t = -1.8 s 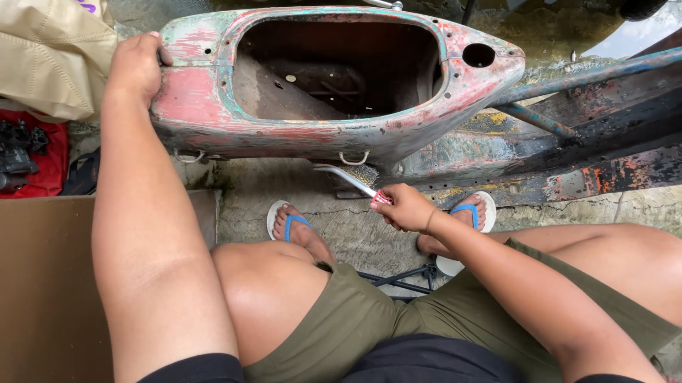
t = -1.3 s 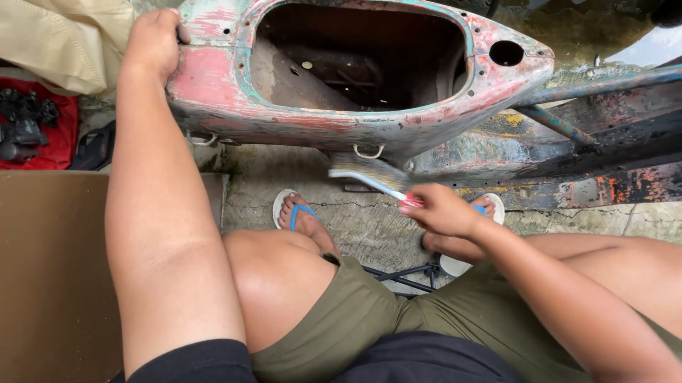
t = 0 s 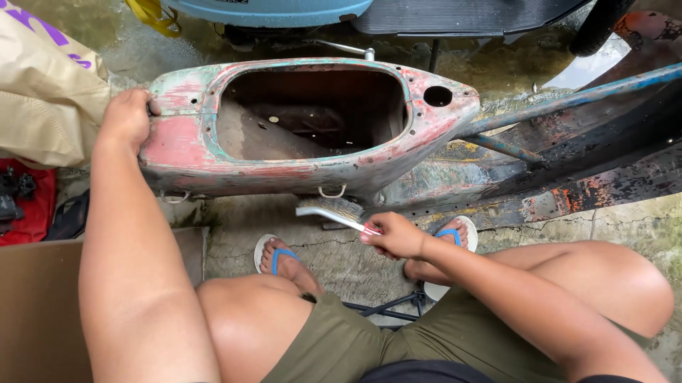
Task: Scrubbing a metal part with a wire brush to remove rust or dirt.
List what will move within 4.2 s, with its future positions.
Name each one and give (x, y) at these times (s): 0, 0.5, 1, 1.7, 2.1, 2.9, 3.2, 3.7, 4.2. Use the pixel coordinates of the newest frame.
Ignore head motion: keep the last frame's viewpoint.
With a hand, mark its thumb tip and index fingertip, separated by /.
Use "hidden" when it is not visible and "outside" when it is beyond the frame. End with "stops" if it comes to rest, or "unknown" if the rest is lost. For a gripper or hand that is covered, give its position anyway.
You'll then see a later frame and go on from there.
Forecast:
wire brush with white and red handle: (345, 220) (333, 215) (356, 217) (355, 217) (327, 212) (368, 218) (340, 218) (326, 212) (335, 212)
right hand: (363, 238)/(372, 239) (349, 234)/(358, 237) (369, 236)/(376, 237) (369, 235)/(378, 235) (344, 231)/(353, 224) (389, 236)/(398, 231) (359, 234)/(367, 229) (346, 230)/(358, 229) (351, 230)/(360, 229)

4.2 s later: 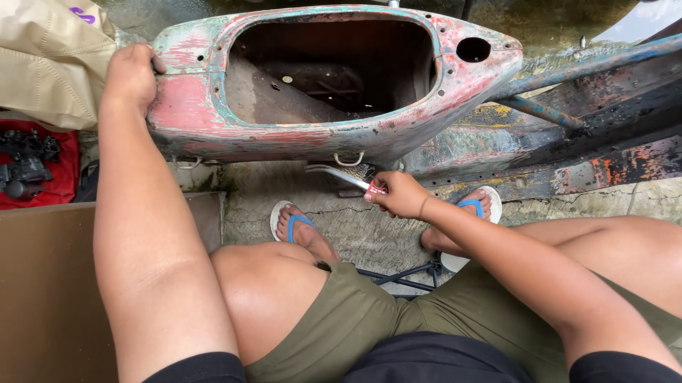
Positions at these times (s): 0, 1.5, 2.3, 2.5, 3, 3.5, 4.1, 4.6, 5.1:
wire brush with white and red handle: (351, 179) (350, 180) (354, 186) (368, 184) (376, 184) (391, 187) (385, 186) (398, 192) (363, 184)
right hand: (368, 197)/(377, 197) (371, 198)/(382, 193) (377, 205)/(389, 200) (384, 201)/(397, 198) (391, 201)/(406, 197) (408, 208)/(426, 205) (400, 203)/(414, 199) (417, 210)/(429, 208) (384, 202)/(397, 199)

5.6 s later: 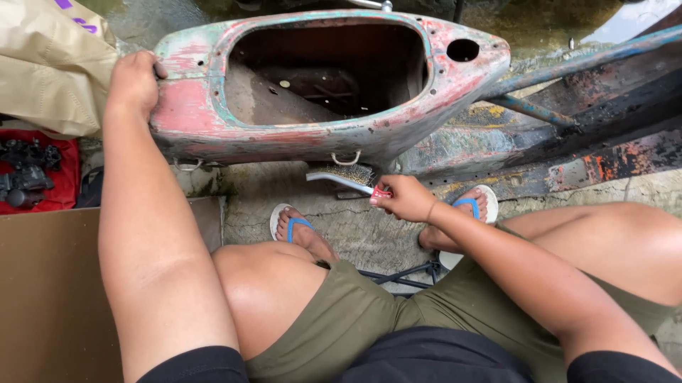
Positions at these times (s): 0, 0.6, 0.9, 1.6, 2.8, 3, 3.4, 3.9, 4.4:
wire brush with white and red handle: (353, 183) (356, 183) (370, 185) (390, 185) (392, 186) (382, 184) (399, 180) (361, 184) (358, 180)
right hand: (373, 200)/(381, 197) (379, 199)/(391, 195) (390, 202)/(403, 196) (411, 201)/(420, 200) (414, 204)/(423, 204) (401, 201)/(411, 199) (425, 196)/(433, 193) (386, 196)/(394, 191) (377, 199)/(384, 196)

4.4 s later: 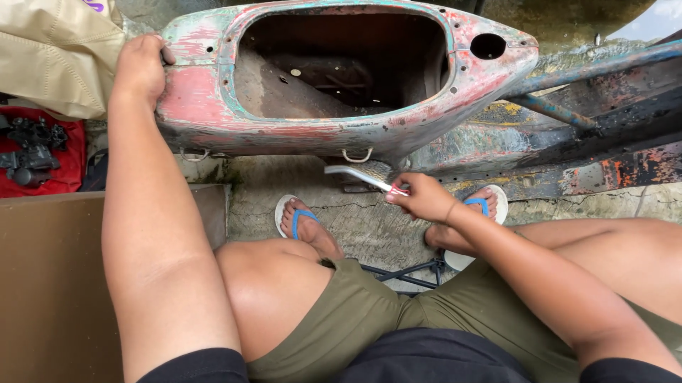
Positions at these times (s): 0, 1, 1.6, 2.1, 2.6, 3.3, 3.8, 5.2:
wire brush with white and red handle: (370, 179) (381, 185) (407, 174) (443, 158) (439, 138) (456, 135) (440, 150) (381, 159)
left hand: (158, 46)/(169, 59) (159, 45)/(171, 58) (160, 40)/(170, 57) (157, 45)/(167, 59) (146, 37)/(168, 64) (154, 35)/(171, 62) (157, 35)/(172, 61) (149, 32)/(171, 60)
right hand: (389, 200)/(395, 196) (400, 205)/(408, 199) (437, 187)/(446, 176) (481, 169)/(491, 156) (478, 137)/(482, 116) (501, 128)/(510, 125) (485, 152)/(495, 149) (427, 164)/(438, 160)

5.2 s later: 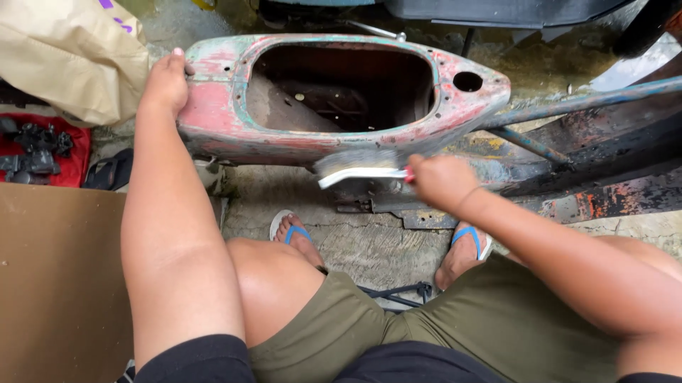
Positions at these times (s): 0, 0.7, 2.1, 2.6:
wire brush with white and red handle: (374, 171) (400, 169) (404, 171) (387, 167)
right hand: (416, 177)/(426, 174) (434, 174)/(445, 175) (448, 179)/(454, 177) (427, 174)/(436, 176)

